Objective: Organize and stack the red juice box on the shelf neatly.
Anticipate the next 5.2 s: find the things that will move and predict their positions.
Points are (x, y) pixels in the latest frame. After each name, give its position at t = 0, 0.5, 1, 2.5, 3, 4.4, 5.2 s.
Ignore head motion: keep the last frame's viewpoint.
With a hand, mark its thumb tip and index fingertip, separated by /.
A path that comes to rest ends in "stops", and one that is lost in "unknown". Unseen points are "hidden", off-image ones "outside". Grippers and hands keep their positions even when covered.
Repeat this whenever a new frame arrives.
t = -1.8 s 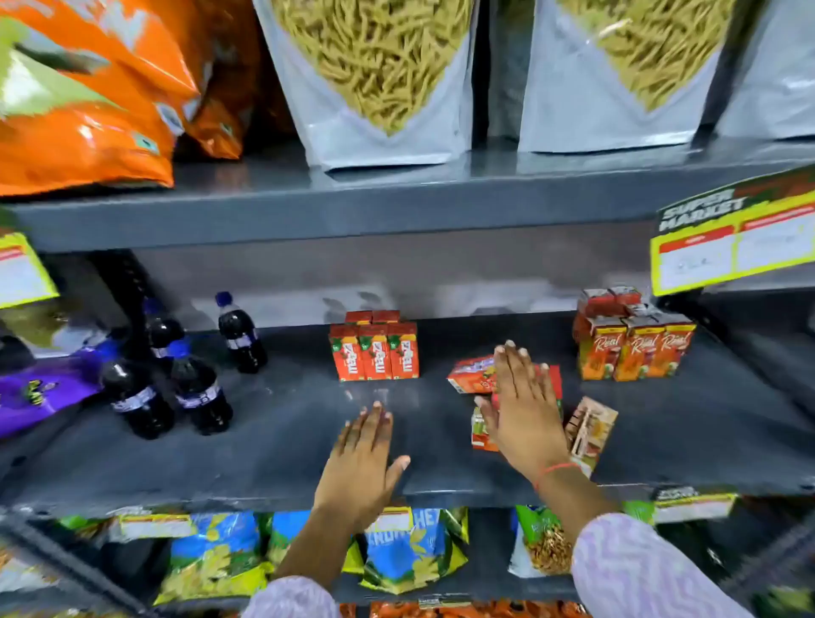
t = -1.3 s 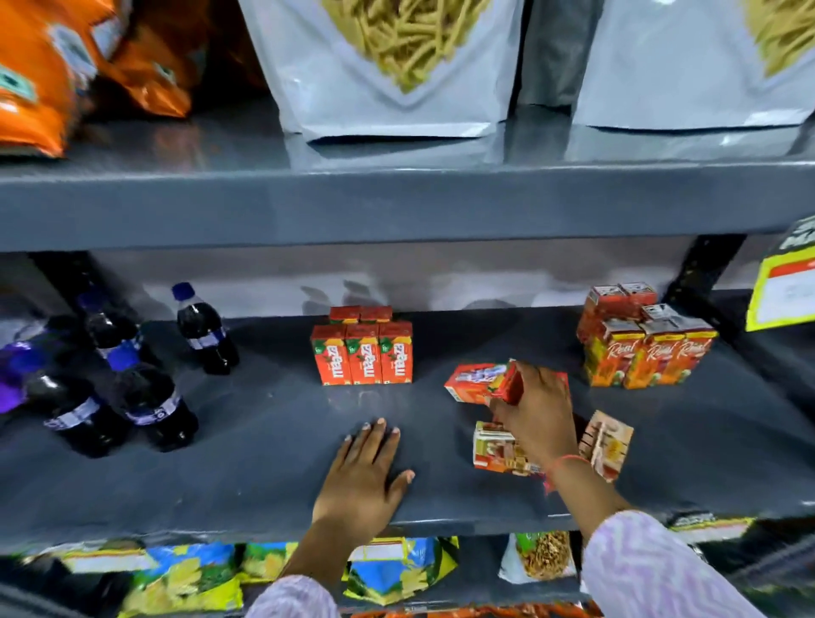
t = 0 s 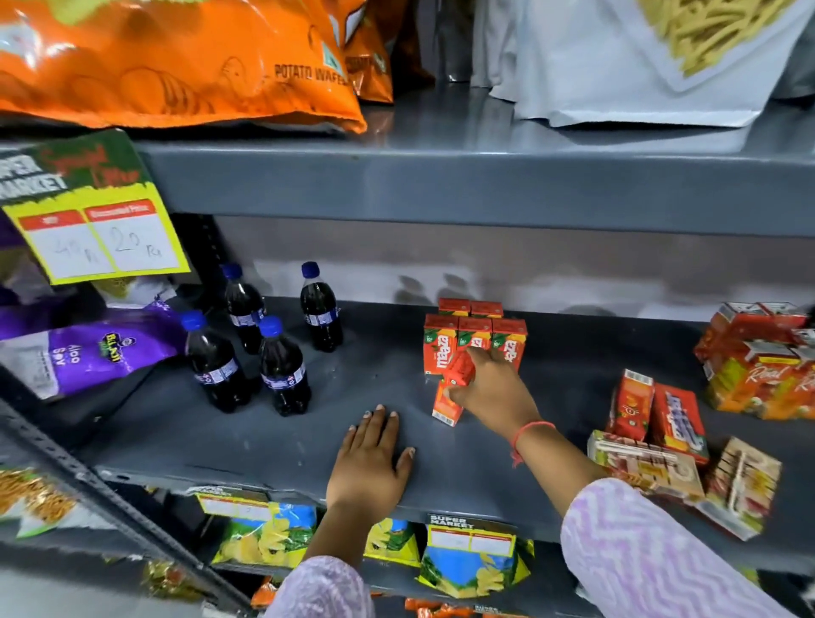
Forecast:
red Maaza juice box: (632, 404) (632, 404) (632, 404) (635, 396) (625, 385) (499, 388) (496, 385)
left hand: (408, 448)/(391, 404) (410, 441)/(392, 402) (409, 451)/(396, 430) (482, 450)/(436, 406) (467, 446)/(425, 406) (440, 436)/(395, 402) (441, 438)/(395, 404)
right hand: (450, 391)/(460, 357) (431, 420)/(448, 384) (451, 428)/(443, 382) (601, 409)/(655, 389) (636, 353)/(656, 337) (536, 401)/(528, 366) (475, 414)/(492, 379)

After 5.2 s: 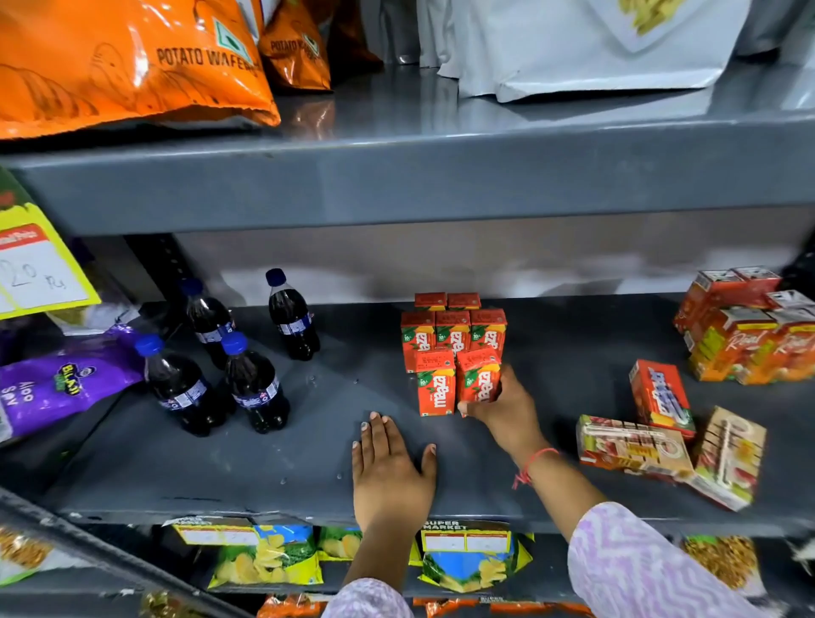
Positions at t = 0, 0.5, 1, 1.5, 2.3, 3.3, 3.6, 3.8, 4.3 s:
red Maaza juice box: (662, 396) (662, 396) (663, 388) (654, 380) (564, 387) (516, 384) stops
left hand: (427, 439)/(378, 408) (426, 440)/(378, 410) (498, 462)/(451, 440) (495, 462)/(454, 443) (428, 447)/(394, 420) (429, 453)/(401, 444) (427, 449)/(396, 424) (427, 446)/(395, 417) (427, 443)/(394, 414)
right hand: (460, 410)/(474, 373) (531, 393)/(539, 371) (642, 413)/(693, 388) (663, 370)/(685, 372) (576, 362)/(577, 386) (502, 390)/(531, 324) (495, 406)/(526, 357) (498, 400)/(517, 369) (493, 403)/(531, 382)

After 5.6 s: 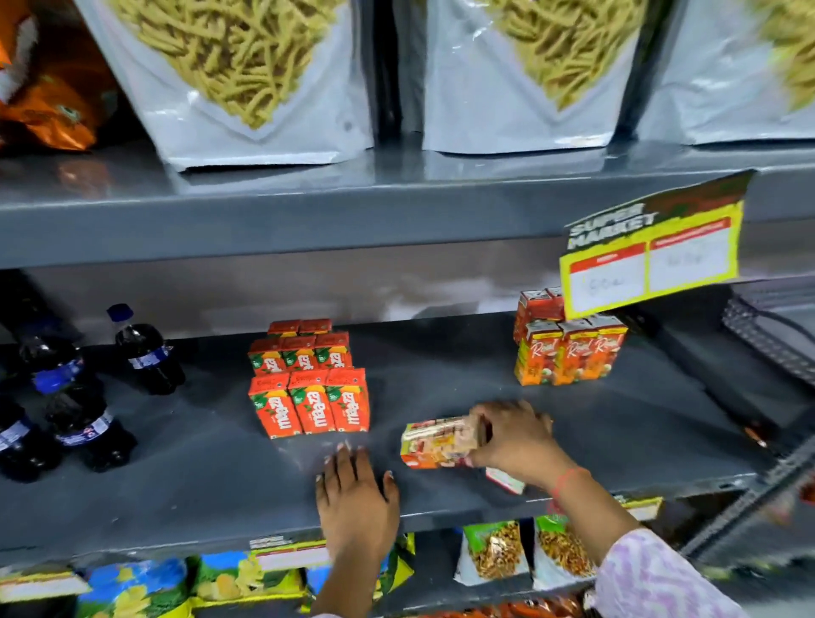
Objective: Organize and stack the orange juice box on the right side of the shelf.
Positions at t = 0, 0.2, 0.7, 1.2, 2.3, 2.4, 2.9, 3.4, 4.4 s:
orange Real juice box: (441, 442) (515, 407) (643, 394) (640, 401) (629, 423) (628, 425) (630, 420) (640, 387) (635, 388)
left hand: (389, 481)/(368, 473) (438, 481)/(415, 475) (447, 454)/(422, 442) (440, 456)/(417, 441) (451, 453)/(422, 451) (450, 453)/(422, 451) (443, 456)/(419, 446) (448, 452)/(421, 443) (439, 454)/(416, 442)
right hand: (467, 456)/(473, 422) (502, 418)/(513, 390) (616, 394)/(621, 371) (606, 413)/(621, 373) (635, 455)/(630, 420) (641, 457)/(635, 417) (646, 442)/(638, 415) (653, 379)/(611, 363) (610, 425)/(627, 398)

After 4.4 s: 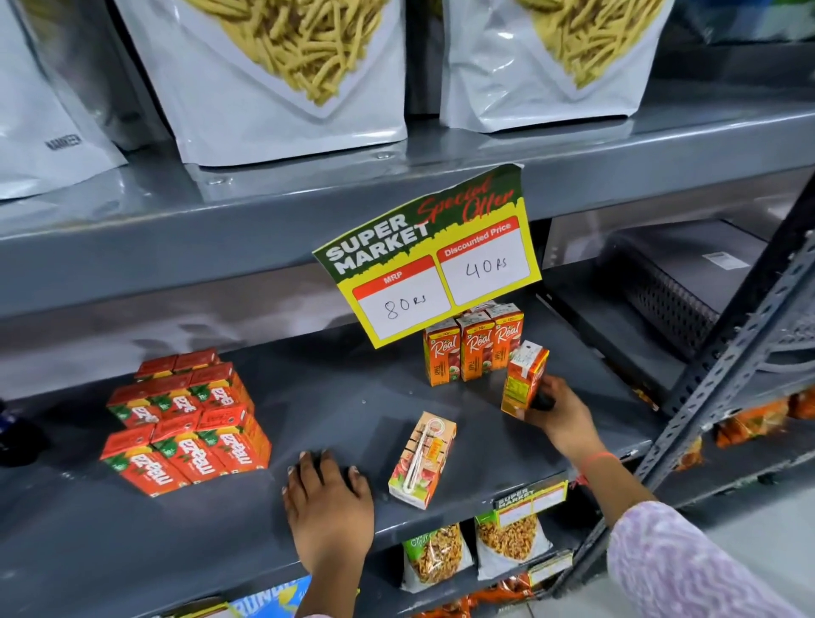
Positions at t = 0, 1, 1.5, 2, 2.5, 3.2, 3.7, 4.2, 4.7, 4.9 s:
orange Real juice box: (423, 459) (420, 464) (421, 458) (460, 384) (463, 383) (469, 387) stops
left hand: (345, 479)/(323, 468) (346, 481)/(324, 470) (351, 476)/(331, 474) (352, 477)/(331, 475) (351, 476)/(331, 471) (351, 475)/(332, 473) (352, 478)/(335, 476) (428, 437)/(400, 405) (486, 405)/(473, 384) (486, 405)/(478, 384)
right hand: (514, 416)/(531, 384) (452, 471)/(409, 425) (426, 474)/(392, 438) (462, 409)/(441, 360) (473, 382)/(454, 341) (475, 357)/(462, 343) (491, 357)/(445, 350) (565, 365)/(561, 339) (526, 394)/(520, 371) (519, 397)/(508, 373)

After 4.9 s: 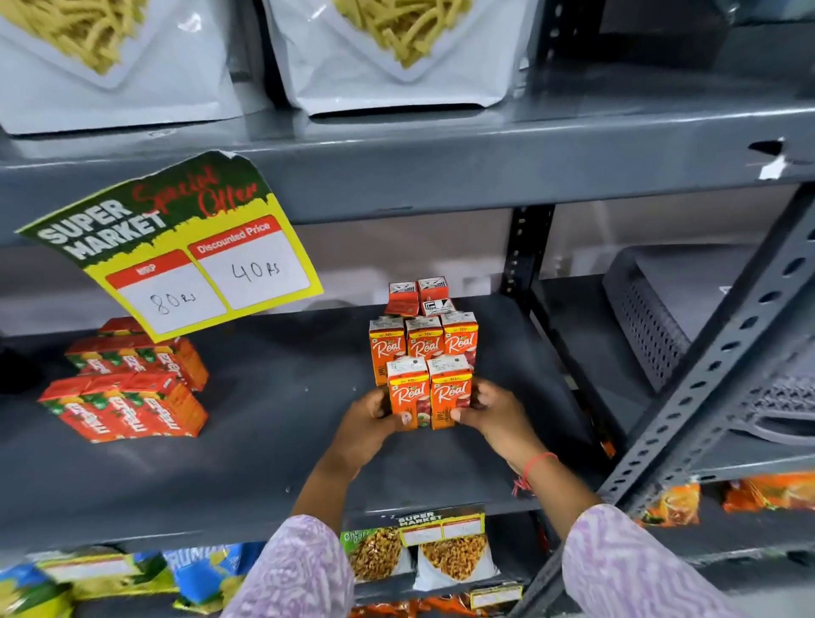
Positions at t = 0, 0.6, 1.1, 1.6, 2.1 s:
orange Real juice box: (451, 391) (451, 393) (458, 416) (461, 425) (461, 425)
orange Real juice box: (409, 392) (410, 398) (414, 416) (416, 426) (417, 427)
left hand: (414, 416)/(413, 392) (413, 425)/(414, 410) (415, 443)/(417, 430) (417, 455)/(418, 441) (409, 466)/(403, 435)
right hand: (451, 414)/(449, 386) (451, 418)/(447, 398) (461, 443)/(456, 417) (463, 451)/(460, 427) (474, 454)/(482, 425)

